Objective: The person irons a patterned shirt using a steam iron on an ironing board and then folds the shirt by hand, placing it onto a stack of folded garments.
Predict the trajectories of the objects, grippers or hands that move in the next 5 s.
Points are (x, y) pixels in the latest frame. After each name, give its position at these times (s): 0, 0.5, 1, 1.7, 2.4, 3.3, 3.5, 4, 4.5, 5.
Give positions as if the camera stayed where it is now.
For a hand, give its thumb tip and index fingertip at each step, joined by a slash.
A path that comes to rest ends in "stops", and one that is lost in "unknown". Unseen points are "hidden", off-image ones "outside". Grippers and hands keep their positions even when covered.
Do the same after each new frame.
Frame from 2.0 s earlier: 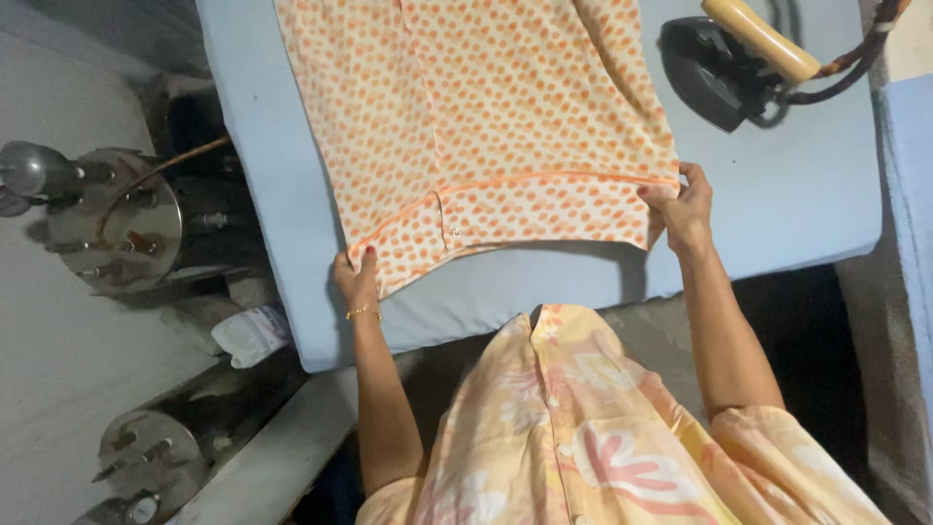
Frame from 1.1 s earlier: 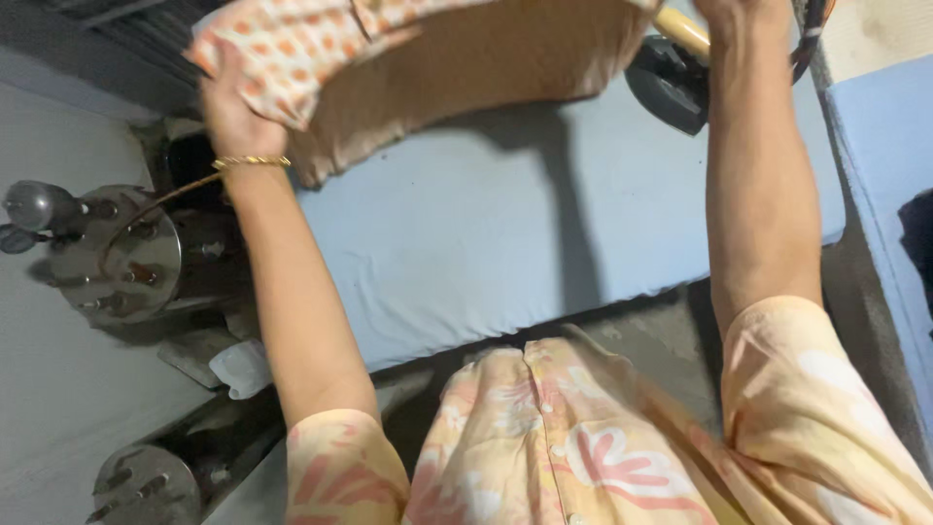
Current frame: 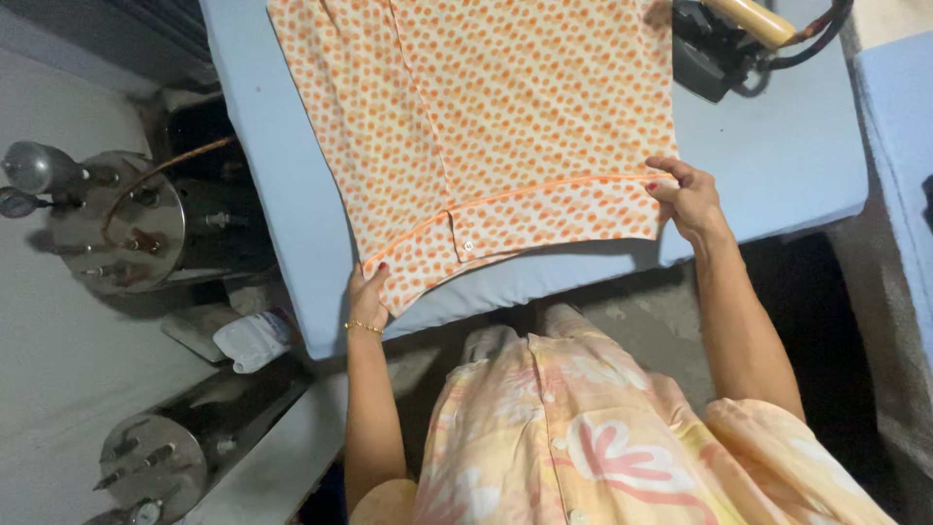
orange-dotted white shirt: (488, 102) (500, 159) (497, 170) (497, 170) (497, 170) (497, 170) (497, 170) (497, 170) (497, 170) (508, 179)
black steam iron with wooden handle: (722, 41) (722, 41) (722, 41) outside (613, 4) (392, 216) (371, 130) (269, 294) (265, 211) (266, 287)
left hand: (387, 269)/(376, 250) (411, 335)/(393, 327) (488, 229)/(465, 196) (558, 191)/(537, 152) (490, 237)/(458, 218) (378, 218)/(338, 209) (389, 224)/(349, 215) (350, 202)/(327, 186) (371, 178)/(357, 163) (356, 96)/(348, 94)
right hand: (651, 189)/(648, 163) (675, 270)/(675, 252) (695, 158)/(701, 126) (727, 8)/outside (606, 111)/(588, 99) (508, 161)/(494, 154) (470, 19)/(465, 9) (473, 206)/(454, 195) (449, 75)/(426, 58) (535, 176)/(523, 156)

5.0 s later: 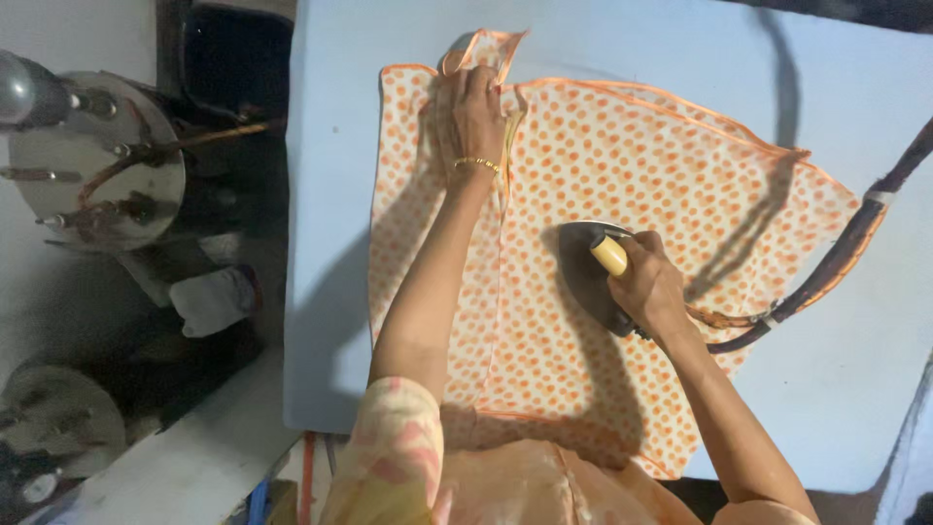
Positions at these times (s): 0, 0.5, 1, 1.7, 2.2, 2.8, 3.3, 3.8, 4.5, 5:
orange-dotted white shirt: (576, 248) (579, 252) (568, 240) (558, 244) (566, 243) (548, 238) (549, 235) (540, 261) stops
black steam iron with wooden handle: (609, 274) (610, 270) (609, 263) (599, 265) (608, 263) (567, 280) (408, 231) (381, 214) (504, 165) (585, 290)
left hand: (494, 90)/(489, 84) (400, 99)/(380, 74) (478, 134)/(468, 80) (501, 83)/(508, 39) (504, 86)/(493, 44) (385, 98)/(319, 75) (315, 80)/(300, 60) (261, 175)/(257, 158) (430, 247)/(398, 214) (400, 262)/(361, 235)
right hand: (622, 262)/(620, 238) (621, 264)/(618, 232) (622, 259)/(617, 229) (616, 251)/(612, 219) (620, 255)/(615, 226) (589, 270)/(579, 250) (435, 234)/(408, 215) (421, 218)/(399, 196) (523, 147)/(502, 115) (572, 273)/(556, 258)

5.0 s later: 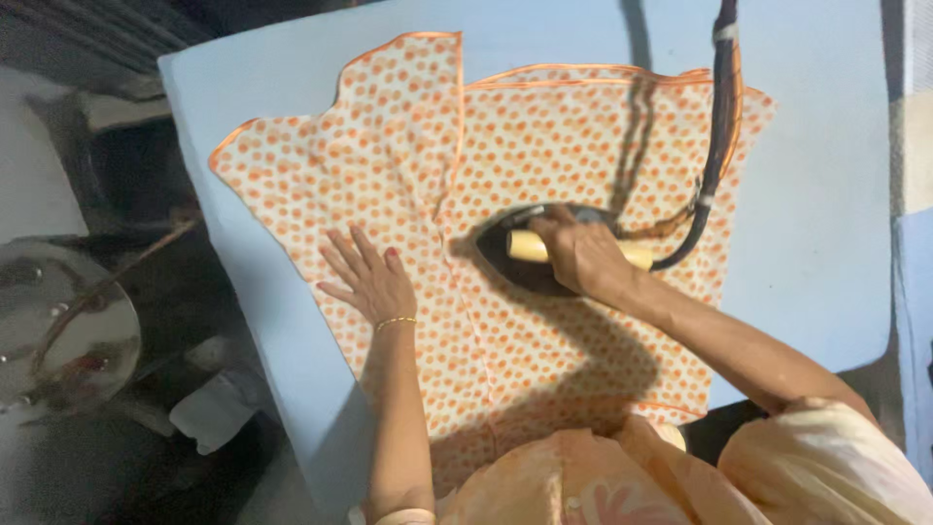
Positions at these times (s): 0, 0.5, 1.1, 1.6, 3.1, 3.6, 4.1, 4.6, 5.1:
orange-dotted white shirt: (510, 248) (510, 248) (510, 248) (510, 248) (545, 184) (537, 188) (533, 188) (544, 198) (545, 193)
black steam iron with wooden handle: (554, 248) (742, 265) (854, 221) (870, 191) stops
left hand: (391, 251)/(349, 228) (486, 236)/(471, 208) (562, 282)/(552, 244) (585, 299)/(583, 262) (610, 355)/(608, 329) (572, 344)/(557, 327) (550, 348)/(541, 342) (573, 362)/(565, 357) (554, 358)/(537, 346)
right hand: (554, 241)/(538, 228) (763, 247)/(764, 233) (923, 187)/(908, 189) (915, 214)/(913, 210) (723, 154)/(735, 152) (635, 66)/(651, 63) (636, 114)/(642, 83) (564, 111)/(554, 83) (566, 65)/(568, 55)

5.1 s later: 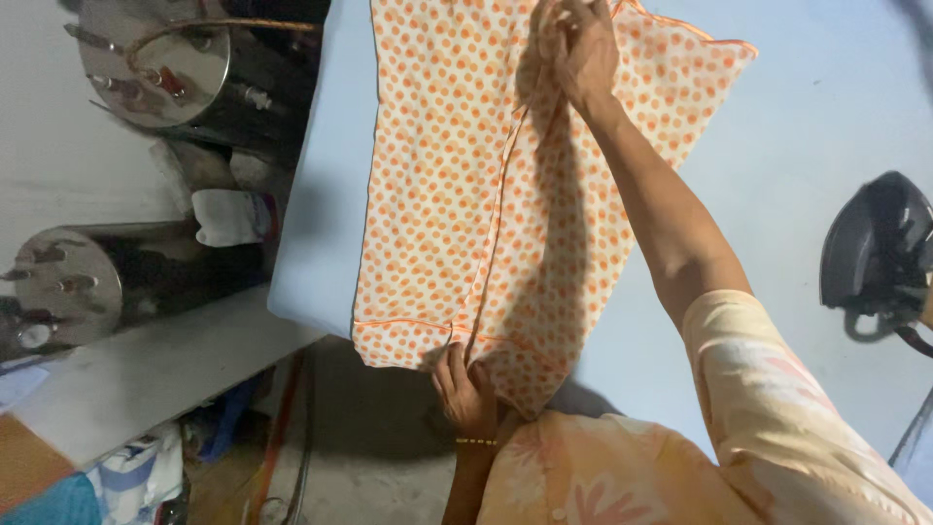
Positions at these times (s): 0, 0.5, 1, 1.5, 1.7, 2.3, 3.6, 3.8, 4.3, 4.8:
orange-dotted white shirt: (518, 175) (525, 164) (520, 166) (515, 180) (486, 207) (465, 253) (443, 250) (459, 247) (384, 288) (384, 288)
left hand: (477, 360)/(464, 342) (512, 342)/(487, 317) (485, 331)/(483, 327) (492, 328)/(475, 313) (459, 320)/(441, 303) (424, 315)/(397, 291) (503, 283)/(504, 258) (515, 280)/(505, 238) (502, 305)/(512, 266) (474, 319)/(450, 281)
right hand: (568, 24)/(571, 11) (567, 29)/outside outside/(599, 7) (628, 69)/(625, 27) (568, 65)/(571, 31) (405, 120)/(385, 81) (617, 90)/(624, 65) (641, 73)/(650, 48) (600, 49)/(607, 20) (536, 91)/(537, 53)

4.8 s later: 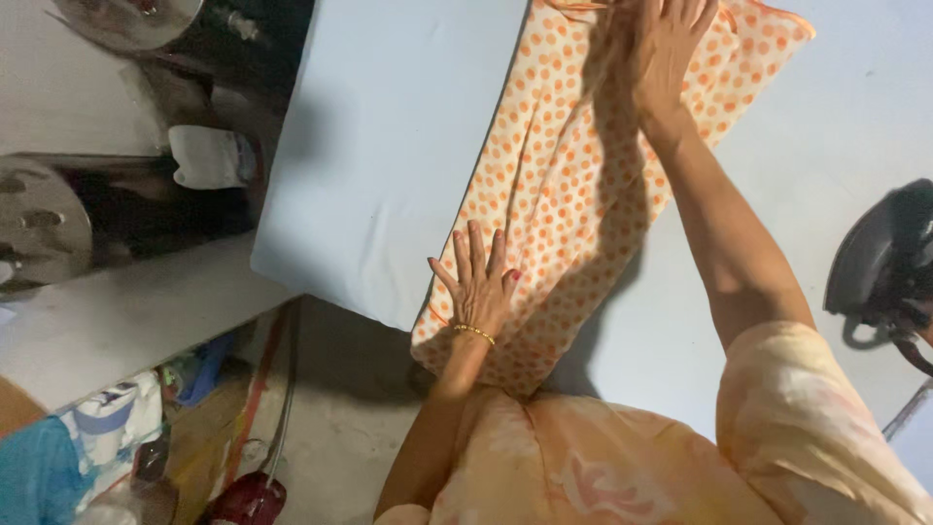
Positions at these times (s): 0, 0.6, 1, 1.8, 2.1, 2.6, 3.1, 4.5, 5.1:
orange-dotted white shirt: (571, 182) (571, 182) (571, 182) (540, 145) (546, 160) (546, 160) (546, 160) (552, 163) (569, 89)
black steam iron with wooden handle: (886, 262) (886, 262) (886, 262) (886, 262) (886, 262) (882, 238) (557, 223) (771, 280) (771, 280)
left hand: (515, 267)/(498, 225) (536, 224)/(524, 176) (545, 243)/(534, 203) (531, 238)/(527, 203) (530, 241)/(521, 199) (442, 225)/(435, 223) (426, 227)/(411, 222) (417, 306)/(401, 277) (474, 195)/(456, 194)
right hand: (626, 28)/outside (821, 179)/(931, 147) (851, 164)/(873, 154) (672, 59)/(686, 7) (749, 110)/(805, 52) (893, 241)/(902, 241) (589, 233)/(581, 203) (512, 336)/(463, 301) (558, 189)/(544, 190)

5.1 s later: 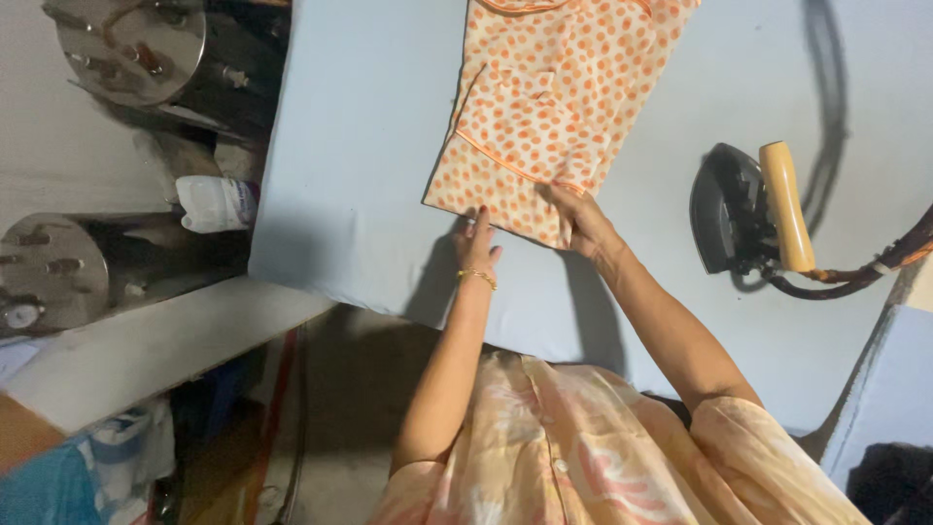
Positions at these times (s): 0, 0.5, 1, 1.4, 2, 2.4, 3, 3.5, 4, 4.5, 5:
orange-dotted white shirt: (547, 95) (503, 144) (490, 186) (501, 193) (570, 233) (595, 245) (632, 248) (583, 235) (632, 225) stops
black steam iron with wooden handle: (746, 209) (746, 209) (746, 209) (746, 209) (746, 209) (746, 209) (746, 209) (746, 209) (746, 209) (789, 238) hidden
left hand: (478, 205)/(460, 209) (409, 217)/(382, 200) (412, 268)/(371, 238) (422, 277)/(380, 240) (477, 234)/(463, 171) (488, 206)/(489, 161) (546, 224)/(547, 207) (368, 170)/(354, 136) (515, 214)/(521, 173) (527, 213)/(528, 173) (582, 273)/(595, 236)
right hand: (553, 183)/(541, 189) (506, 241)/(504, 240) (476, 175)/(456, 137) (553, 126)/(588, 92) (656, 230)/(661, 233) (646, 245)/(672, 235) (588, 227)/(601, 212) (462, 226)/(468, 192) (690, 279)/(704, 274) (787, 230)/(807, 225) unknown

